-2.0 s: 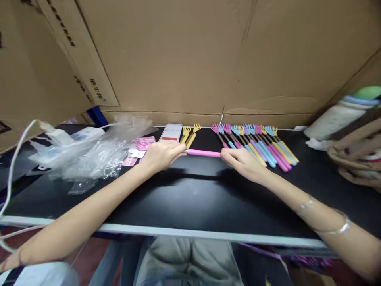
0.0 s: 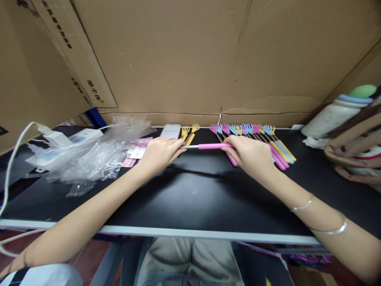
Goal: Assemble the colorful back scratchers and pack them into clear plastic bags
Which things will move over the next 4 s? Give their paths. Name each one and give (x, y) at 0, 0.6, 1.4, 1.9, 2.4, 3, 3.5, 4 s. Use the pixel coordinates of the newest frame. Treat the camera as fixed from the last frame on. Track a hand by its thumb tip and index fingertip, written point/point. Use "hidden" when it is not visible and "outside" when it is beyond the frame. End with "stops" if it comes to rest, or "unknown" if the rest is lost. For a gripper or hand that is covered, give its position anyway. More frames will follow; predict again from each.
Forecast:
left hand: (185, 149)/(180, 147) (183, 147)/(176, 146) (185, 148)/(181, 145) (182, 148)/(181, 145) (183, 149)/(183, 145) (185, 146)/(184, 142) (178, 143)/(176, 142) (180, 144)/(179, 144)
right hand: (223, 146)/(227, 145) (224, 146)/(224, 152) (223, 144)/(225, 147) (221, 149)/(221, 153) (221, 149)/(219, 160) (215, 151)/(218, 155) (223, 145)/(225, 151) (224, 146)/(226, 158)

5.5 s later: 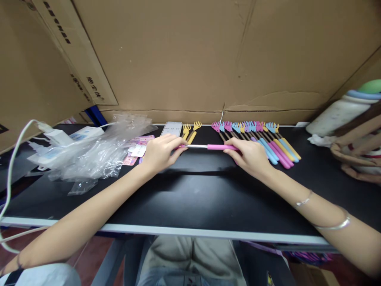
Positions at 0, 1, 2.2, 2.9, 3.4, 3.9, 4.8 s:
pink telescopic back scratcher: (199, 146) (202, 153) (205, 142) (205, 124) (209, 118) (213, 114) (211, 124)
left hand: (186, 146)/(185, 146) (188, 155)/(188, 150) (187, 143)/(182, 144) (145, 121)/(146, 125) (127, 115)/(129, 117) (124, 114)/(127, 114) (154, 129)/(152, 127)
right hand: (224, 149)/(224, 149) (218, 157)/(218, 154) (224, 145)/(225, 145) (263, 126)/(263, 124) (292, 123)/(292, 123) (304, 118)/(306, 118) (272, 122)/(273, 121)

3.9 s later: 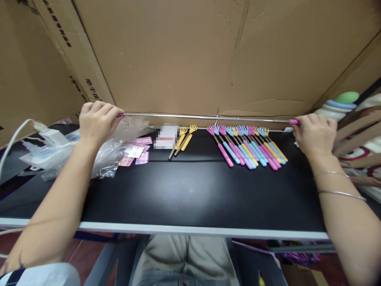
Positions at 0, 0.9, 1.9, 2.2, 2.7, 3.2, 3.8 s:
pink telescopic back scratcher: (207, 118) (206, 127) (201, 156) (201, 160) (203, 130) (203, 120) (200, 126)
left hand: (122, 115)/(125, 115) (151, 130)/(149, 129) (192, 154)/(188, 154) (196, 158)/(190, 161) (156, 128)/(152, 129) (125, 113)/(125, 120) (123, 116)/(123, 113)
right hand: (290, 124)/(292, 123) (261, 127)/(262, 126) (212, 155)/(212, 155) (203, 161)/(209, 163) (242, 133)/(247, 134) (276, 127)/(283, 131) (268, 141)/(271, 140)

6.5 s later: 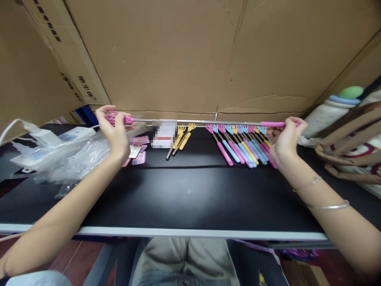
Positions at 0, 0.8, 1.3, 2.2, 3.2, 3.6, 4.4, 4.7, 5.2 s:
pink telescopic back scratcher: (199, 122) (201, 134) (200, 131) (197, 141) (198, 155) (201, 139) (212, 125) (207, 125) (211, 123)
left hand: (123, 113)/(113, 109) (172, 137)/(161, 127) (168, 132)/(154, 122) (170, 138)/(167, 135) (183, 153)/(182, 153) (170, 138)/(166, 137) (136, 124)/(132, 124) (128, 123)/(127, 123) (130, 120)/(129, 119)
right hand: (284, 124)/(292, 120) (239, 134)/(247, 134) (239, 131)/(251, 129) (223, 148)/(227, 143) (214, 157)/(215, 155) (230, 142)/(233, 142) (289, 127)/(291, 126) (281, 129)/(284, 129) (290, 126)/(292, 126)

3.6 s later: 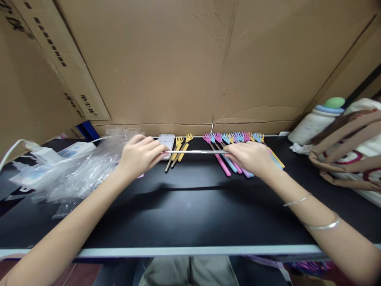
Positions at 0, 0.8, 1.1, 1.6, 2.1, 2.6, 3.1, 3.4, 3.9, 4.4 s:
pink telescopic back scratcher: (197, 152) (207, 137) (202, 138) (206, 136) (208, 133) (205, 137) (200, 138) (203, 150) (200, 159) (199, 165)
left hand: (167, 152)/(164, 151) (134, 139)/(131, 139) (127, 139)/(126, 139) (129, 136)/(127, 135) (124, 134)/(124, 134) (123, 140)/(123, 138) (123, 138)/(122, 137) (156, 149)/(155, 148) (169, 157)/(168, 160) (191, 165)/(186, 168)
right hand: (224, 154)/(228, 153) (279, 136)/(282, 136) (272, 139)/(275, 138) (280, 136)/(283, 135) (289, 136)/(291, 134) (280, 138)/(285, 137) (269, 142)/(272, 138) (244, 151)/(244, 147) (227, 160)/(228, 160) (205, 167)/(210, 168)

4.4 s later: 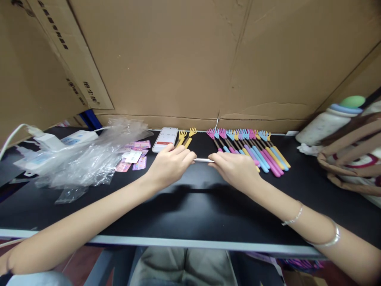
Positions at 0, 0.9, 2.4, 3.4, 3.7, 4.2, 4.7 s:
pink telescopic back scratcher: (203, 160) (209, 143) (204, 155) (203, 163) (209, 145) (217, 142) (219, 145)
left hand: (195, 159)/(190, 162) (130, 136)/(123, 139) (170, 152)/(164, 155) (188, 160)/(180, 161) (142, 142)/(136, 145) (124, 136)/(118, 138) (126, 140)/(125, 140)
right hand: (209, 163)/(214, 164) (278, 146)/(287, 148) (235, 155)/(235, 157) (217, 165)/(223, 164) (270, 152)/(278, 153) (304, 150)/(312, 152) (304, 150)/(311, 151)

